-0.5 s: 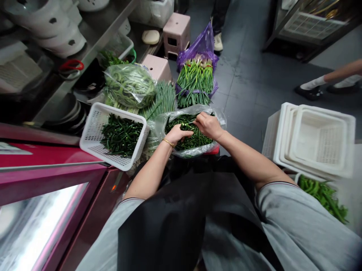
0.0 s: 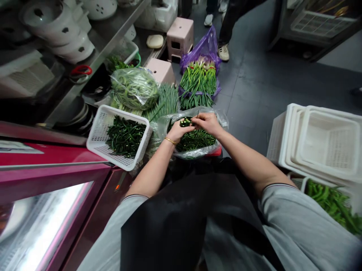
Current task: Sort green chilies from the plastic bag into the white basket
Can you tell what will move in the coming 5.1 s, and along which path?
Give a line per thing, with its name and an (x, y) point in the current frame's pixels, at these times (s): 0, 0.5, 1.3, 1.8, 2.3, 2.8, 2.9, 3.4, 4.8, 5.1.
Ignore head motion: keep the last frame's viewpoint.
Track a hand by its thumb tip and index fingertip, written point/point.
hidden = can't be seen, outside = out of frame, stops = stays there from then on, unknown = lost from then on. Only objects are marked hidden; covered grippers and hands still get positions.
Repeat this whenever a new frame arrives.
bunch of green chilies: (184, 123) (180, 123) (184, 138) (183, 130) (175, 130) (173, 126) (181, 127) (182, 135) hidden hidden
left hand: (194, 128)/(190, 125) (184, 128)/(179, 123) (191, 147)/(188, 146) (180, 134)/(181, 130) (183, 137)/(181, 132) (183, 132)/(180, 127) (188, 134)/(185, 127) (192, 142)/(189, 136) (189, 134)/(190, 136) (189, 122)/(190, 124)
right hand: (193, 119)/(192, 122) (192, 123)/(192, 122) (188, 138)/(192, 141) (184, 128)/(185, 129) (189, 122)/(191, 119) (196, 133)/(198, 136) (195, 129)/(195, 132) (191, 136)/(191, 144) (195, 134)/(197, 142) (209, 126)/(211, 127)

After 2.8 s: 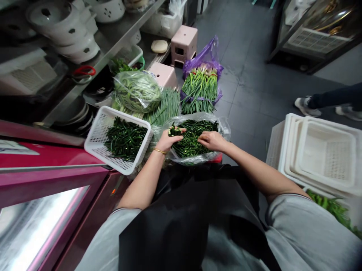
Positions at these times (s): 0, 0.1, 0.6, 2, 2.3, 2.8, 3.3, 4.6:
bunch of green chilies: (175, 132) (183, 133) (184, 141) hidden hidden hidden hidden hidden
bunch of green chilies: hidden hidden hidden hidden hidden (198, 126) (178, 132) (192, 140)
left hand: (185, 138)/(182, 133) (190, 140)/(187, 133) (194, 149)/(190, 142) (191, 141)/(191, 143) (191, 128)/(191, 130) (198, 122)/(199, 125) (190, 131)/(188, 132) (202, 140)/(199, 145)
right hand: (197, 139)/(199, 142) (197, 135)/(197, 138) (192, 142)/(192, 150) (196, 140)/(198, 149) (210, 133)/(211, 133) (202, 127)/(200, 132) (201, 133)/(200, 130) (209, 127)/(207, 133)

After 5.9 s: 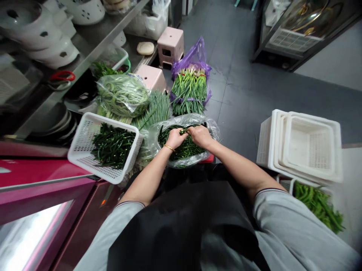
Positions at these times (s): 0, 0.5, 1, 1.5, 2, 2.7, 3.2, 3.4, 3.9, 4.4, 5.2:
bunch of green chilies: (182, 132) (163, 128) (162, 121) (154, 118) (152, 128) (143, 136) (182, 140) (187, 134) (169, 135) (187, 139) (185, 131)
left hand: (188, 134)/(186, 136) (171, 124)/(169, 128) (171, 121)/(159, 106) (165, 120)/(160, 123) (163, 128)/(159, 131) (155, 135)/(152, 134) (188, 145)/(186, 143) (191, 139)/(189, 137) (180, 137)/(175, 134) (192, 145)/(191, 142) (189, 137)/(188, 136)

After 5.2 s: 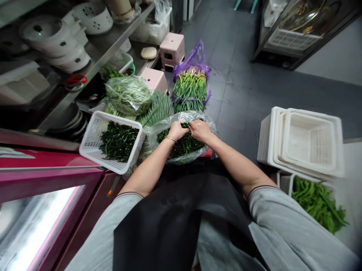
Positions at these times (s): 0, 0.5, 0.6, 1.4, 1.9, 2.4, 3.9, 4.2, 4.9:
bunch of green chilies: (184, 125) (174, 128) (181, 128) (167, 136) (169, 136) (174, 131) (154, 138) (108, 135) hidden
left hand: (188, 130)/(187, 129) (183, 133)/(179, 130) (188, 134)/(184, 130) (173, 137)/(171, 134) (179, 137)/(178, 133) (183, 133)/(179, 131) (163, 138)/(158, 135) (119, 138)/(112, 133) (179, 142)/(180, 141)
right hand: (191, 125)/(192, 126) (192, 130)/(192, 132) (190, 127)/(190, 130) (183, 137)/(184, 139) (190, 141)/(195, 137) (190, 142)/(190, 140) (172, 140)/(173, 138) (183, 138)/(184, 138) (184, 140)/(186, 140)

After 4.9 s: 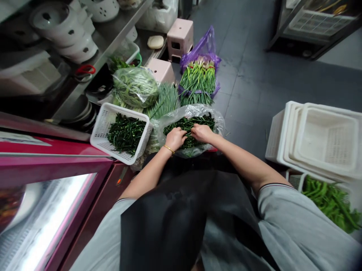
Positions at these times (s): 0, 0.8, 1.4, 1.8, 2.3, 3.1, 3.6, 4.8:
bunch of green chilies: (185, 133) (174, 131) (176, 132) (186, 130) (181, 126) (181, 125) (183, 126) (185, 134)
left hand: (186, 137)/(186, 136) (175, 131)/(179, 132) (182, 132)/(182, 135) (191, 133)/(188, 135) (183, 126)/(183, 128) (185, 121)/(184, 128) (189, 130)/(186, 135) (185, 136)/(187, 137)
right hand: (190, 135)/(193, 135) (188, 137)/(187, 134) (189, 140)/(189, 141) (191, 127)/(189, 128) (193, 129)/(193, 131) (187, 128)/(186, 125) (184, 124)/(188, 129) (189, 134)/(189, 134)

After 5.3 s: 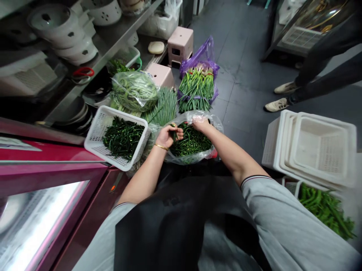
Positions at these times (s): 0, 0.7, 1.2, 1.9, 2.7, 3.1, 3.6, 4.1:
bunch of green chilies: (173, 132) (168, 135) (176, 128) (172, 138) (183, 148) (172, 144) (189, 128) (164, 136)
left hand: (175, 127)/(174, 128) (174, 129)/(174, 130) (184, 130)/(180, 132) (179, 134)/(177, 134) (192, 154)/(186, 151) (179, 141)/(180, 136) (193, 133)/(192, 129) (169, 128)/(167, 130)
right hand: (192, 122)/(193, 121) (189, 134)/(188, 135) (191, 127)/(193, 126) (188, 146)/(192, 150) (187, 146)/(194, 151) (192, 131)/(195, 132) (193, 127)/(194, 128) (181, 134)/(181, 133)

